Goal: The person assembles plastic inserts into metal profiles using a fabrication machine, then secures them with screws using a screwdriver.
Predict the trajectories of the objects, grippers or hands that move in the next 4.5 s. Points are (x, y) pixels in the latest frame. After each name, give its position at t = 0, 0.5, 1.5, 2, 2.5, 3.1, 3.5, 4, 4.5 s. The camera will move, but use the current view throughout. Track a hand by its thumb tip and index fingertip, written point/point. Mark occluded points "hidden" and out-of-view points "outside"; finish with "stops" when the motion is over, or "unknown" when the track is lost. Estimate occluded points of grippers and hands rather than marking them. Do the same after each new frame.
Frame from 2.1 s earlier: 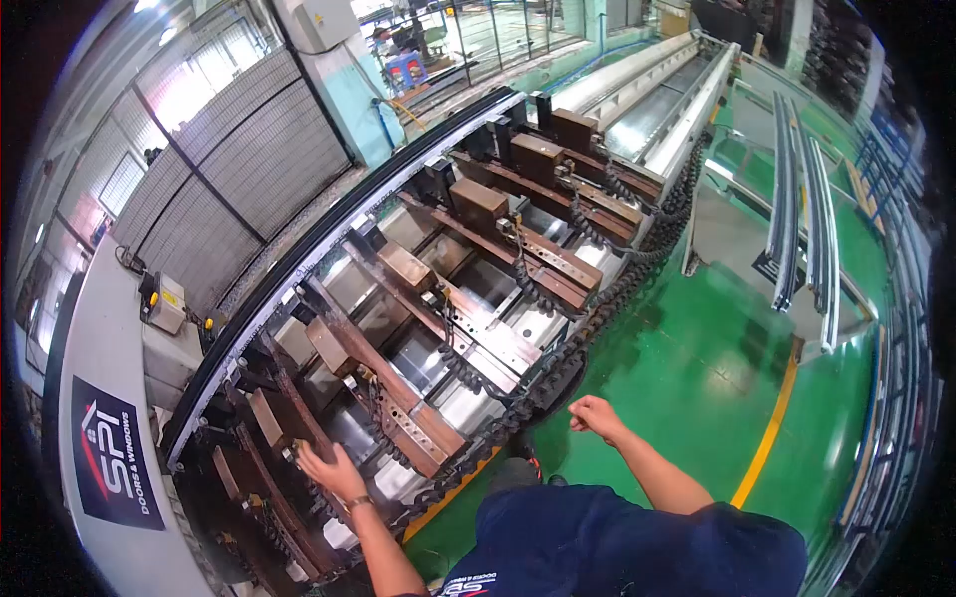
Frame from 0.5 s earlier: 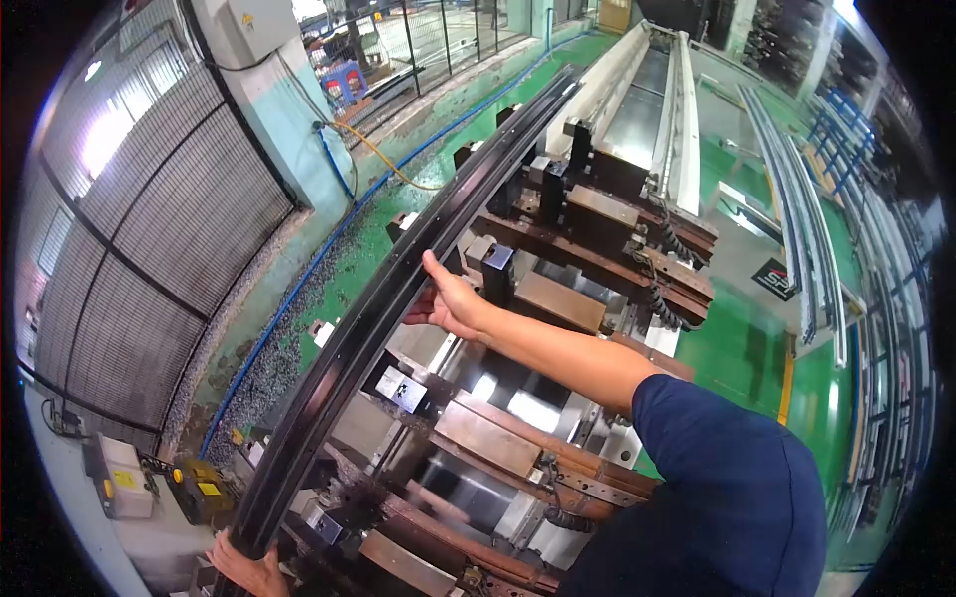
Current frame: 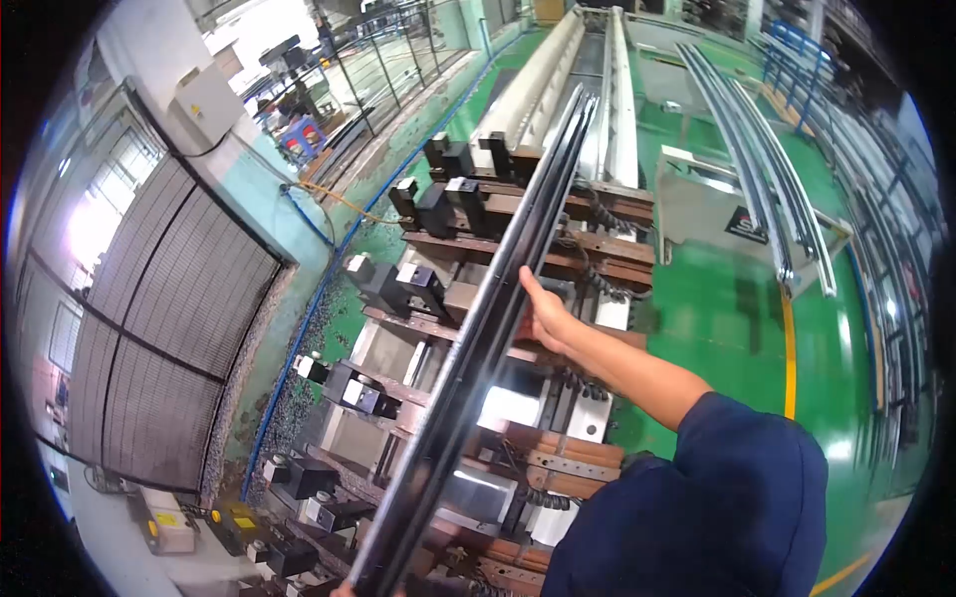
long black metal profile with white film: (471, 366) (620, 394) (653, 293) (671, 204) (671, 204) (671, 204) (671, 204) (620, 224) (623, 228)
left hand: (398, 587)/(350, 586) outside (589, 541)/(555, 555) (693, 431)/(683, 444) (728, 439)/(718, 454) (704, 403)/(685, 414) (643, 300)/(608, 276) (630, 299)/(605, 284) (628, 295)/(607, 288)
right hand: (526, 268)/(502, 299) (617, 344)/(604, 371) (640, 380)/(639, 400) (703, 327)/(705, 328) (694, 331)/(702, 333) (700, 325)/(702, 328) (706, 298)/(708, 301) (695, 269)/(698, 272) (654, 188)/(649, 185)

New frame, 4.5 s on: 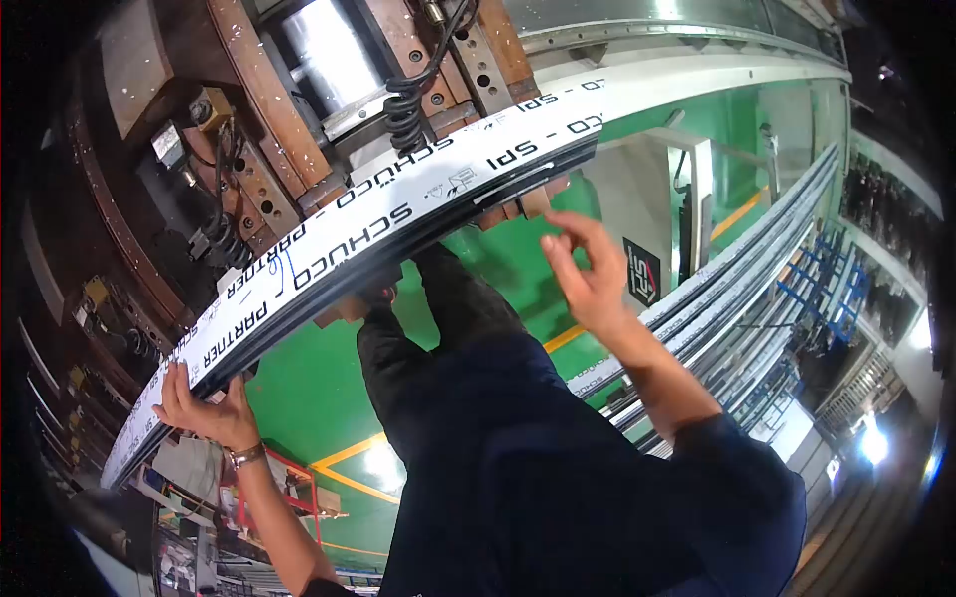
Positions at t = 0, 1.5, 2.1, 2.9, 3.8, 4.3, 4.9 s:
long black metal profile with white film: (299, 284) (274, 265) (262, 258) (144, 412) stops
left hand: (232, 365)/(181, 364) (221, 369)/(172, 351) (219, 367)/(172, 339) (284, 382)/(223, 396) (373, 448)/(381, 451) (386, 472)/(386, 465) (392, 475)/(395, 465)
right hand: (548, 242)/(553, 222) (569, 204)/(524, 187) (565, 241)/(539, 247) (522, 326)/(520, 333) (471, 337)/(470, 347) (381, 388)/(401, 384) (269, 446)/(277, 424)

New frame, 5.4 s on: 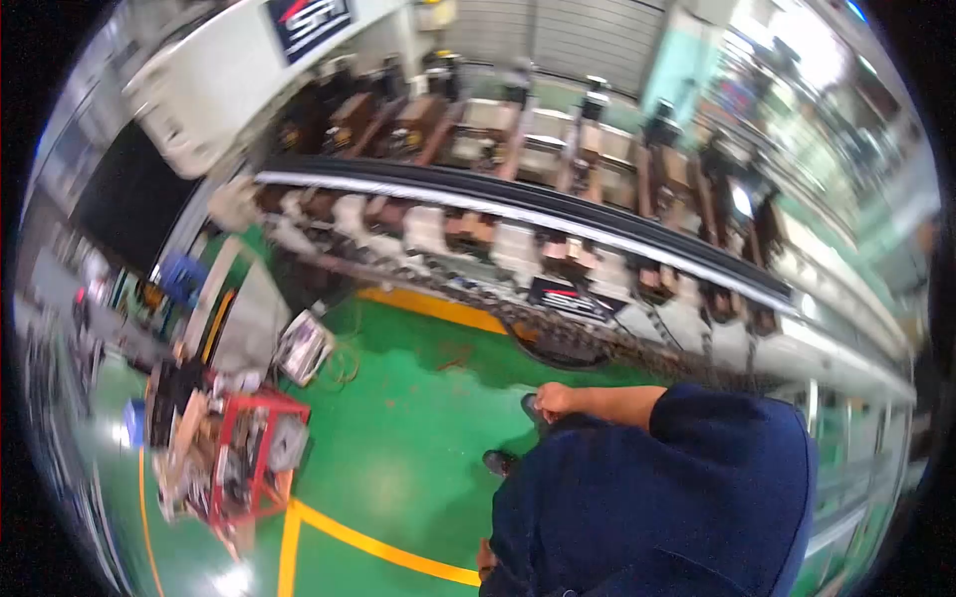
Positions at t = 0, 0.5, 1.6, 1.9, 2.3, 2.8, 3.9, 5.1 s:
long black metal profile with white film: (523, 203) (523, 203) (523, 203) (523, 203) (638, 161) (643, 139) (633, 163) (341, 141)
left hand: (478, 533)/(485, 531) (436, 439)/(439, 443) (426, 282)/(429, 292) (397, 210)/(393, 229) (406, 171)/(399, 194) (412, 165)/(409, 188) (372, 188)/(397, 184) (490, 479)/(486, 482)
right hand: (530, 406)/(541, 414) (596, 378)/(592, 385) (645, 258)/(629, 267) (648, 244)/(634, 252) (645, 236)/(631, 245) (648, 212)/(633, 233) (646, 224)/(634, 242) (522, 307)/(528, 312)

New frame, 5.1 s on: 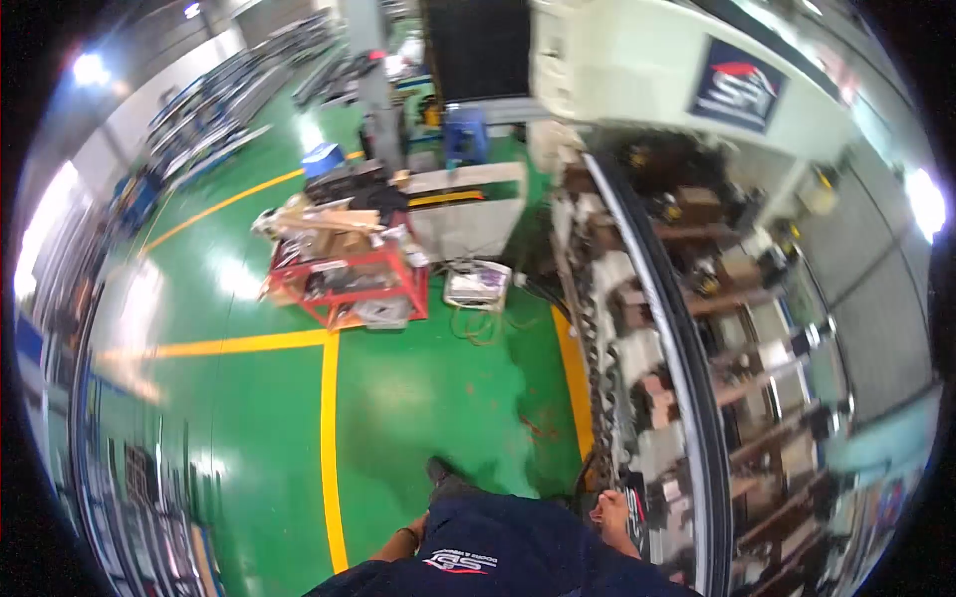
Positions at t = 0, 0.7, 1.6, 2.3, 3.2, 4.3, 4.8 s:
small black plastic insert: hidden hidden hidden hidden hidden (355, 75) (296, 84)
left hand: (432, 519)/(428, 514) (298, 456)/(309, 466) (220, 404)/(228, 410) (182, 315)/(185, 320) (189, 241)/(191, 247) (241, 158)/(239, 166) (248, 159)/(249, 164)
right hand: (605, 492)/(602, 498) (390, 393)/(399, 403) (236, 297)/(240, 300) (230, 271)/(234, 274) (233, 225)/(234, 224) (352, 77)/(355, 77) (293, 87)/(295, 87)

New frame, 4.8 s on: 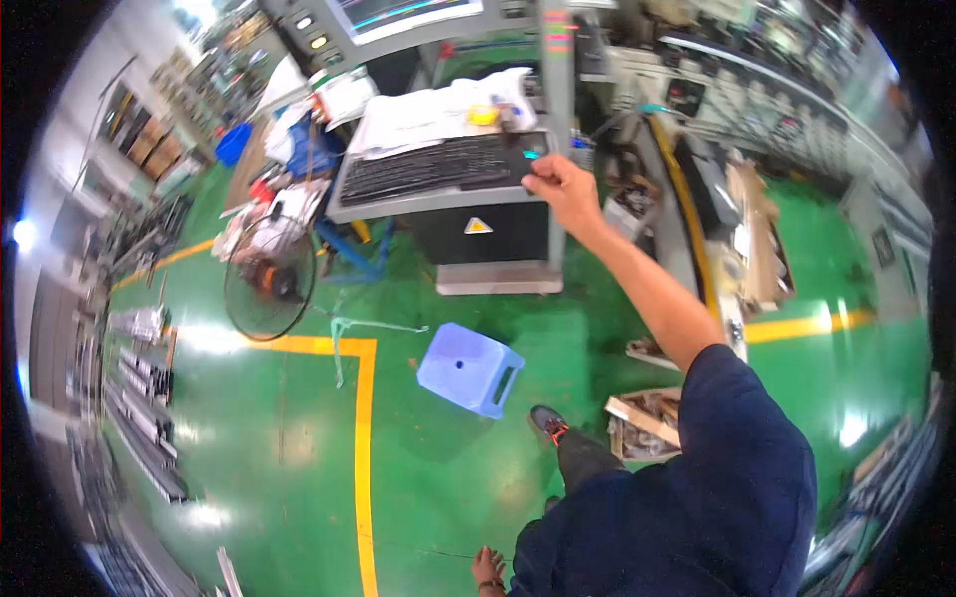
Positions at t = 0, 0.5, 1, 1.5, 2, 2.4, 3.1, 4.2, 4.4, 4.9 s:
long black metal profile with white film: (754, 69) (754, 69) (754, 69) (754, 69) (754, 69) (754, 69) (754, 69) (754, 69) (754, 69) (836, 98)
small black plastic insert: (524, 166) (717, 523) (814, 533) (860, 470) (898, 365) (903, 285) (884, 189) (855, 117) stops
left hand: (484, 547)/(485, 547) (574, 537)/(568, 527) (807, 536)/(806, 532) (860, 468)/(856, 470) (900, 361)/(896, 363) (904, 287)/(900, 283) (885, 191)/(882, 188) (856, 119)/(855, 116) (850, 113)/(849, 111) (849, 114)/(848, 112)
right hand: (528, 181)/(535, 172) (714, 528)/(716, 528) (817, 536)/(813, 538) (864, 470)/(860, 474) (899, 367)/(897, 372) (905, 286)/(904, 291) (885, 191)/(886, 195) (867, 141)/(866, 143) (865, 138)/(864, 140) (861, 132)/(860, 134)

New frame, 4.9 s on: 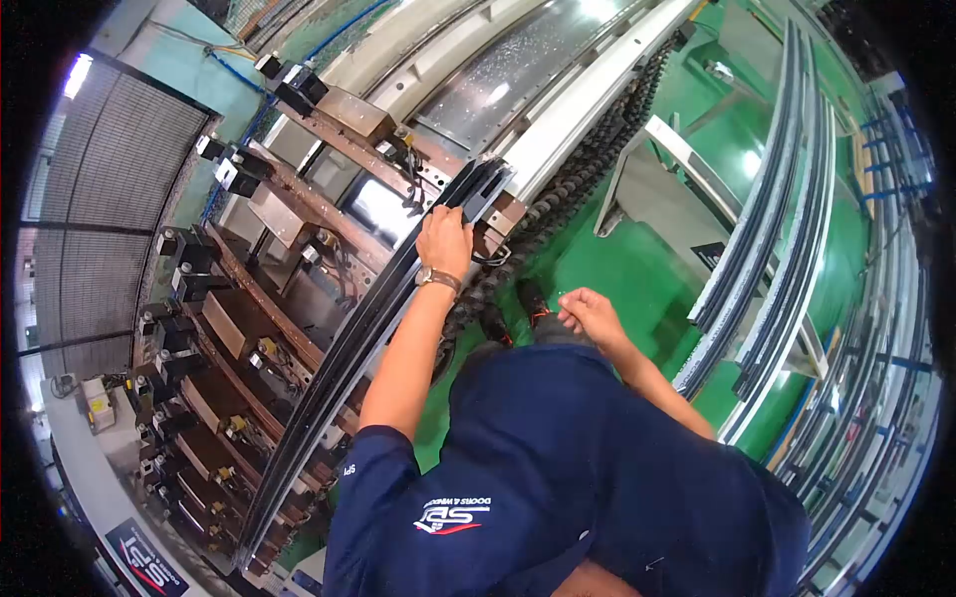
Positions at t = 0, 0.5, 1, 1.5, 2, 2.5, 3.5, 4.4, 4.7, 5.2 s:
long black metal profile with white film: (353, 336) (370, 318) (373, 312) (367, 306) (355, 322) (358, 319) (366, 304) (367, 301) (377, 319) (389, 324)
small black plastic insert: (474, 206) (478, 200) (481, 198) (471, 202) (454, 217) (451, 216) (458, 216) stops
left hand: (469, 226)/(460, 212) (472, 221)/(462, 208) (472, 221)/(463, 207) (468, 222)/(456, 205) (444, 232)/(427, 237) (446, 234)/(424, 236) (461, 229)/(440, 225) (454, 239)/(430, 231) (467, 242)/(474, 248) (454, 215)/(464, 214)
right hand: (564, 300)/(561, 304) (561, 269)/(560, 276) (498, 193)/(496, 191) (480, 194)/(488, 196) (469, 194)/(478, 195) stops

